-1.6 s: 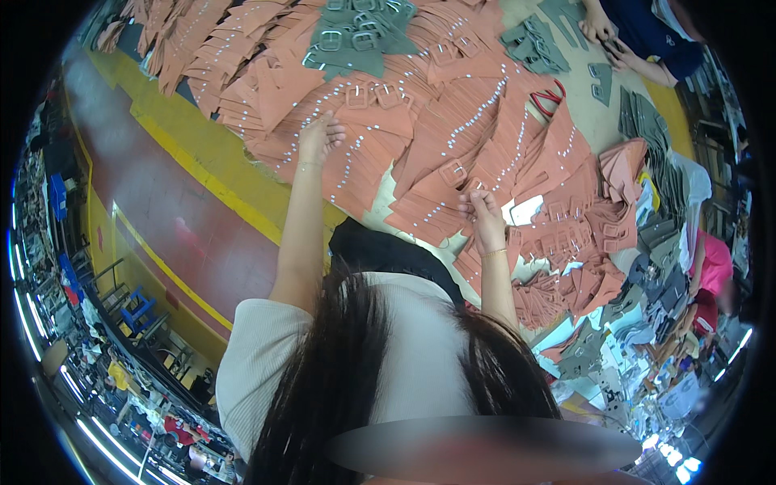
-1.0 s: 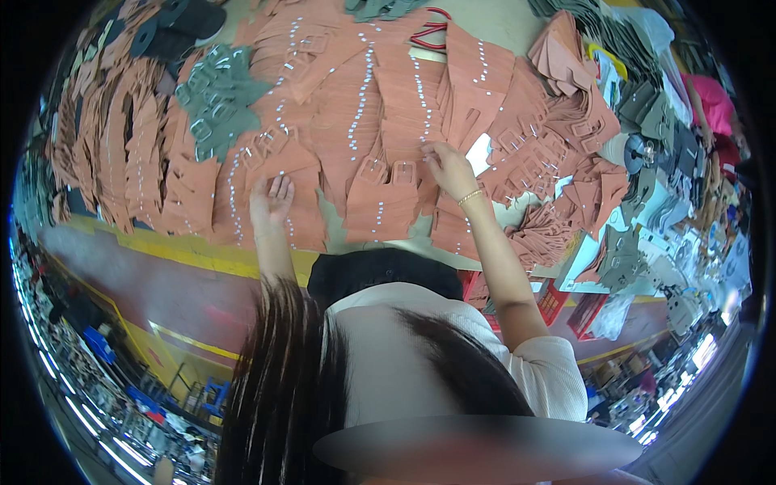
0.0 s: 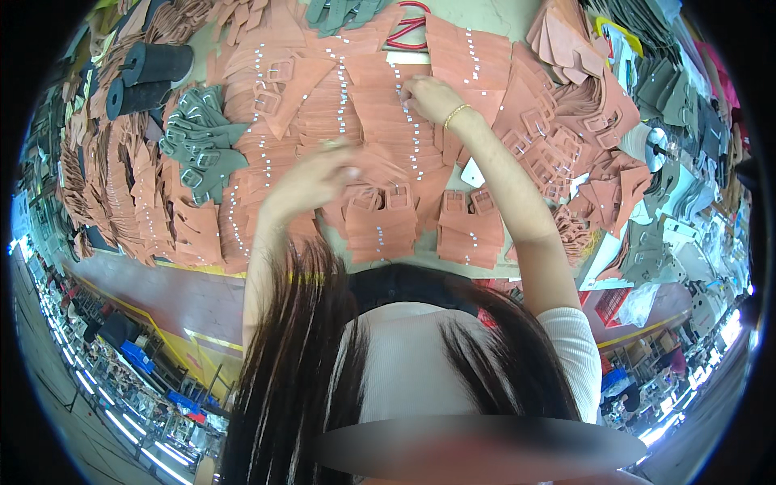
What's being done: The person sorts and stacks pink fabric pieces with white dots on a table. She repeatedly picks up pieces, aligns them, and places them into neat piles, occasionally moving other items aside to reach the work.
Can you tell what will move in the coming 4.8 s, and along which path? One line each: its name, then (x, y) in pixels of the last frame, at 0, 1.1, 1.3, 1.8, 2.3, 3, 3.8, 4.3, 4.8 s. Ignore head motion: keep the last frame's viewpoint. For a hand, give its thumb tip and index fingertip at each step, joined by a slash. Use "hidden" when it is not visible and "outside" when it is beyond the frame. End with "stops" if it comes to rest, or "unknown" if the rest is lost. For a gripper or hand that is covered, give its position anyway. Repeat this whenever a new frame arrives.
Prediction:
pink fabric piece with two buckles: (378, 164) (423, 150) (423, 149) (426, 153) (429, 153) (428, 168) (389, 151) (218, 212) hidden
pink fabric piece with straps: hidden hidden hidden (391, 104) (391, 102) outside (383, 121) (209, 194) hidden
left hand: (347, 172)/(350, 166) (421, 150)/(425, 143) (422, 150)/(427, 142) (426, 161)/(432, 147) (429, 155)/(435, 149) (406, 161)/(411, 147) (358, 151)/(370, 135) (237, 232)/(241, 220) (227, 239)/(248, 241)
right hand: (409, 100)/(408, 98) (419, 107)/(412, 106) (416, 106)/(409, 101) (417, 115)/(413, 99) (413, 110)/(414, 103) outside (398, 159)/(393, 165) (388, 184)/(383, 195) (423, 141)/(421, 142)

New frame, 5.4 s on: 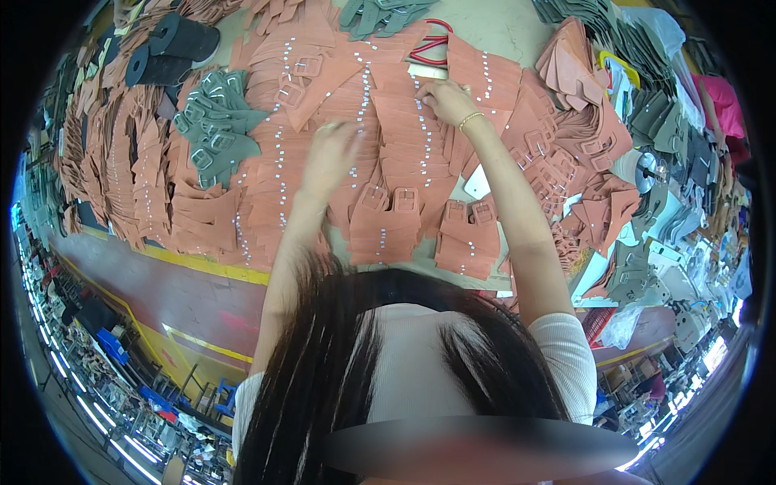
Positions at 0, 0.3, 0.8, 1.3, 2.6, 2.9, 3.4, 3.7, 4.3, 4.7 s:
pink fabric piece with two buckles: (309, 82) (309, 82) (309, 82) (309, 82) (317, 94) (274, 134) hidden hidden hidden hidden
pink fabric piece with straps: (400, 91) (400, 91) (400, 91) (401, 92) (314, 69) (269, 110) hidden hidden hidden hidden
left hand: (356, 136)/(352, 128) (408, 123)/(407, 105) (411, 123)/(411, 113) (415, 132)/(420, 124) (304, 97)/(306, 92) (280, 142)/(269, 129) (244, 220)/(245, 237) (235, 232)/(233, 243) (347, 205)/(344, 195) (351, 208)/(346, 200)
right hand: (424, 99)/(421, 97) (423, 101)/(421, 100) (427, 105)/(421, 104) (419, 108)/(421, 103) (336, 87)/(333, 100) (412, 120)/(404, 137) (447, 188)/(440, 192) (482, 213)/(477, 215) (505, 231)/(507, 226) (485, 231)/(500, 224)

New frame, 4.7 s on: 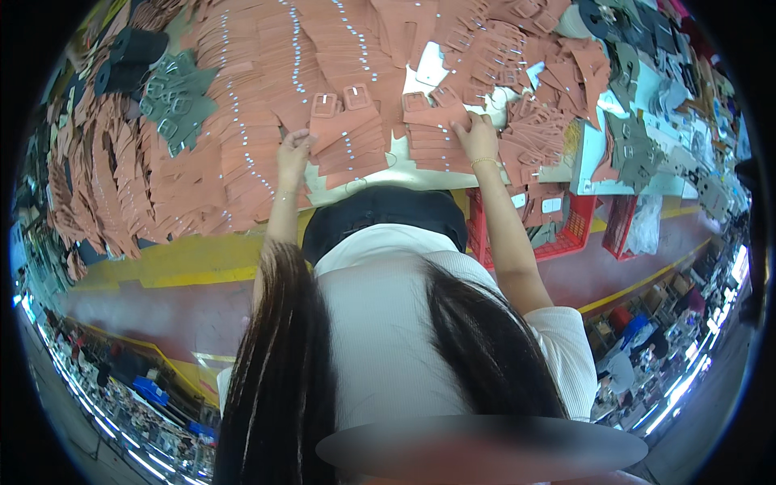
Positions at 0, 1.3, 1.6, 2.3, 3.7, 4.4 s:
pink fabric piece with two buckles: (343, 116) (341, 125) (338, 128) (340, 134) (341, 133) (342, 55)
pink fabric piece with straps: hidden hidden hidden hidden (333, 20) (327, 5)
left hand: (314, 135)/(309, 133) (324, 133)/(325, 134) (322, 135)/(322, 132) (322, 143)/(319, 138) (325, 141)/(320, 138) (324, 43)/(333, 37)
right hand: (458, 123)/(472, 113) (373, 127)/(381, 124) (378, 74)/(377, 72) (376, 56)/(375, 53) (363, 40)/(355, 24) (344, 6)/(342, 7)

